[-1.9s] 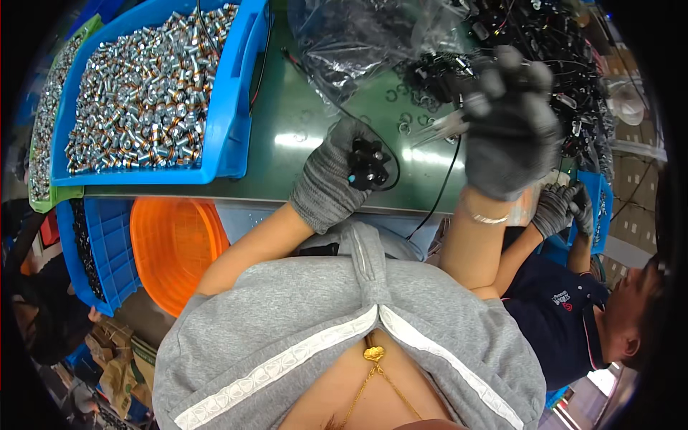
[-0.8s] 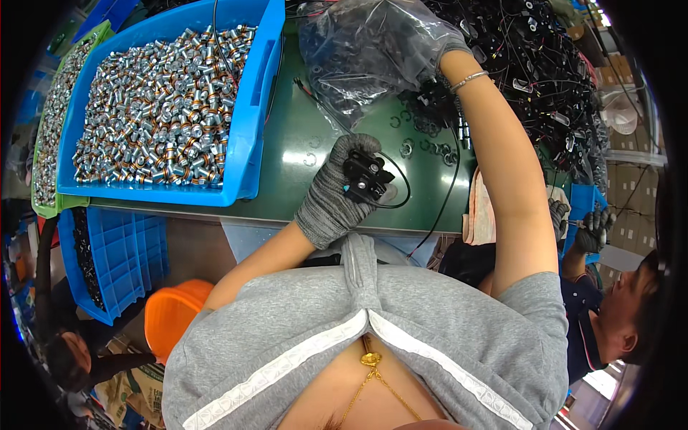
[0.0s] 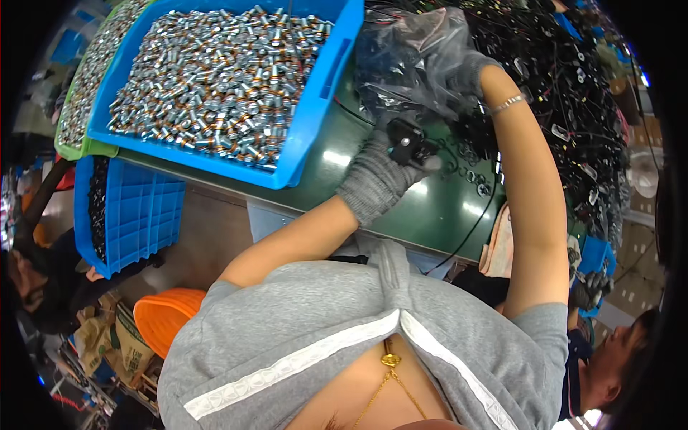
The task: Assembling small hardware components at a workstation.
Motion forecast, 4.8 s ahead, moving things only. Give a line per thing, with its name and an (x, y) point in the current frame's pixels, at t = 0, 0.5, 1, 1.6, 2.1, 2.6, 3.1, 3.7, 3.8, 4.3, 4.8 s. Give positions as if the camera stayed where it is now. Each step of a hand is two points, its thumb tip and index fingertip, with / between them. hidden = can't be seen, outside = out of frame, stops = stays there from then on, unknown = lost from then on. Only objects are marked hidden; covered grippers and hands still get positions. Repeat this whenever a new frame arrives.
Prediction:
black lever assembly with cable: (410, 144) (386, 70) (381, 44) (365, 205) (406, 164) (362, 194) (402, 188) (403, 198) (413, 194) (425, 220) (422, 230)
clear plastic bag of parts: (412, 62) (413, 37) (436, 59) (415, 70) stops
black-handled pliers: hidden hidden hidden hidden hidden hidden (473, 197) (444, 227) (472, 235) (505, 234) (500, 233)
left hand: (435, 152)/(417, 129) (419, 81)/(396, 63) (409, 56)/(395, 41) (384, 217)/(372, 157) (432, 188)/(417, 132) (380, 211)/(374, 173) (433, 214)/(423, 156) (426, 211)/(419, 165) (436, 216)/(430, 166) (439, 231)/(448, 198) (432, 234)/(440, 212)
right hand: (453, 81)/(453, 80) (404, 44)/(410, 47) (458, 13)/outside (477, 100)/(485, 67) (443, 124)/(443, 84) (360, 108)/(357, 89) (432, 206)/(438, 176) (439, 211)/(447, 183) (464, 220)/(488, 186) (564, 241)/(598, 214) (547, 257)/(589, 181)

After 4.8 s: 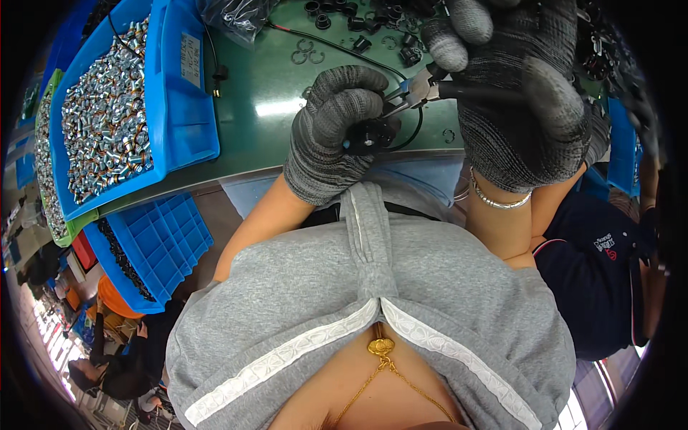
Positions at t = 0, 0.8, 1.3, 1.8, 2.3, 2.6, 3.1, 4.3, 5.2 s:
black lever assembly with cable: (371, 131) outside hidden hidden hidden hidden hidden hidden hidden
black lever assembly with cable: hidden hidden (434, 13) (358, 14) (287, 65) (297, 91) (358, 84) (348, 84) (335, 96)
black-handled pliers: (443, 86) (548, 64) hidden hidden hidden hidden hidden hidden (461, 84)
silver metal pin: hidden hidden hidden hidden hidden hidden hidden (421, 26) (345, 77)
left hand: (393, 131)/(379, 100) outside outside (297, 15)/(400, 30) (295, 94)/(296, 34) (345, 128)/(297, 45) (365, 93)/(358, 49) (382, 101)/(347, 46) (377, 113)/(318, 47)

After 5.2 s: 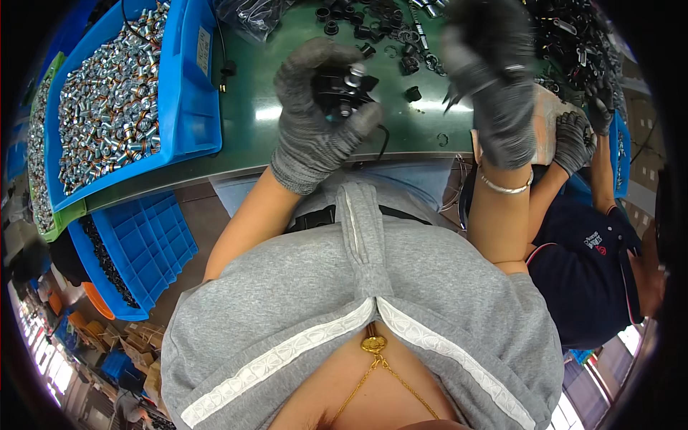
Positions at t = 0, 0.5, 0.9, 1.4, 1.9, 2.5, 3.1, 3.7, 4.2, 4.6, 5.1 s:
black lever assembly with cable: (344, 92) (291, 115) (296, 122) (298, 111) (300, 110) (297, 112) (300, 109) (301, 109) (308, 106) (341, 112) (338, 112)
black-handled pliers: (460, 84) (438, 38) (420, 36) (423, 33) (416, 47) (404, 32) (409, 29) (411, 27) (400, 34) (389, 64) (335, 75)
silver metal pin: (355, 75) (291, 99) (297, 96) (304, 93) (307, 96) (304, 96) (307, 95) (307, 94) (313, 96) (351, 103) (345, 109)
left hand: (381, 112)/(334, 45) (321, 108)/(295, 87) (332, 113)/(313, 98) (332, 104)/(308, 79) (333, 101)/(315, 78) (332, 101)/(312, 79) (334, 100)/(313, 78) (329, 99)/(312, 77) (356, 117)/(302, 65) (390, 134)/(349, 84) (387, 117)/(345, 86)
right hand: (446, 50)/outside (449, 17)/outside (425, 18)/outside (443, 15)/outside (427, 36)/outside (428, 33)/outside (428, 33)/outside (433, 25)/outside (401, 10)/outside (571, 9)/outside (490, 5)/outside

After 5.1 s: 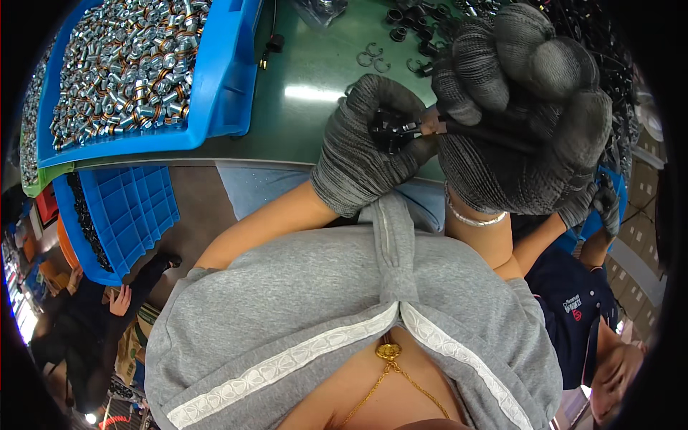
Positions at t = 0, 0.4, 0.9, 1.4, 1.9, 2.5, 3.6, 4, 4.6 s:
black lever assembly with cable: (391, 131) (399, 126) (315, 132) (305, 126) (344, 101) (345, 47) hidden hidden hidden
black-handled pliers: (449, 124) (412, 121) hidden hidden hidden hidden hidden hidden hidden
silver metal pin: (400, 130) (403, 125) (317, 130) hidden hidden hidden hidden hidden hidden
left hand: (439, 152)/(408, 107) (429, 137)/(403, 109) (362, 140)/(315, 112) (353, 143)/(299, 100) (373, 113)/(334, 83) (372, 40)/(351, 23) (241, 336)/(240, 335) (198, 305)/(195, 303) (190, 222)/(185, 214)
right hand: (609, 139)/(588, 63) (553, 120)/(512, 37) (294, 26)/outside (311, 140)/(320, 92) (344, 120)/(352, 103) (495, 53)/(527, 32) (330, 203)/(321, 191) (305, 165)/(308, 155) (293, 133)/(287, 117)

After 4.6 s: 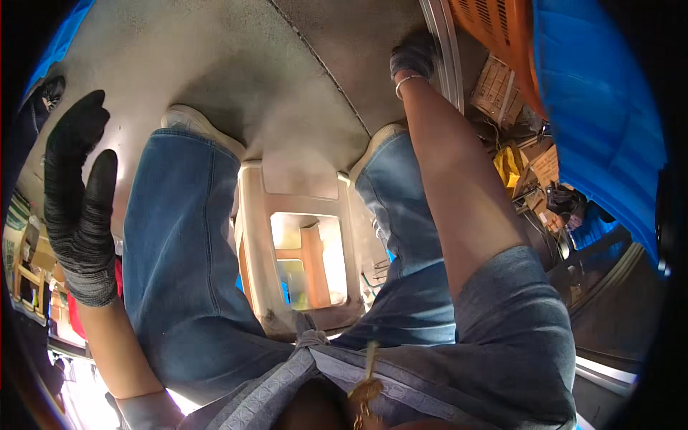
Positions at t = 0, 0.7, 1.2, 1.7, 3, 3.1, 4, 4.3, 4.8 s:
black-handled pliers: hidden (352, 129) (519, 418) hidden hidden hidden hidden hidden hidden
blue crate of black clamps: hidden hidden hidden hidden hidden hidden (85, 41) hidden (65, 55)
left hand: (110, 152)/(103, 106) (135, 175)/(119, 135) unknown
right hand: (400, 70)/(413, 45) (326, 158)/(331, 154) (502, 427)/(500, 416) (521, 345)/(528, 336) unknown

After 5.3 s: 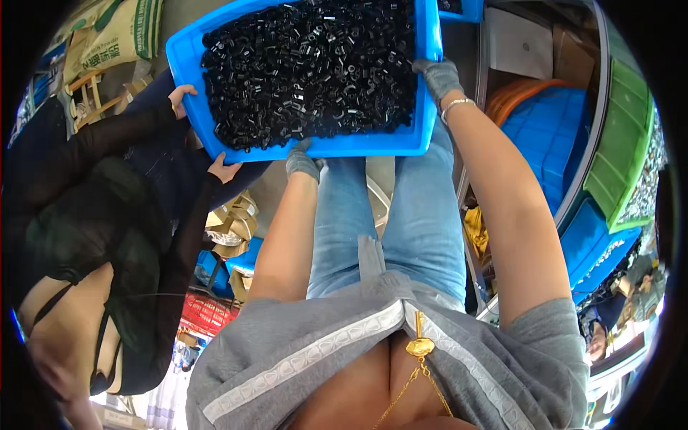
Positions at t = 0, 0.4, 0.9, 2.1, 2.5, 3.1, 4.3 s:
blue crate of black clamps: (308, 75) (332, 101) (354, 91) (368, 46) stops
blue crate of dark metal brackets: (460, 9) (460, 9) (460, 9) (460, 9) (460, 9) outside outside
left hand: (307, 143)/(309, 144) (315, 157)/(315, 162) (334, 128)/(331, 129) (271, 137)/(274, 135) (316, 56)/(314, 50) outside/(420, 5) outside
right hand: (413, 70)/(418, 70) (420, 105)/(421, 108) (427, 95)/(428, 98) (449, 70)/(455, 67) (471, 11)/(478, 13) outside outside

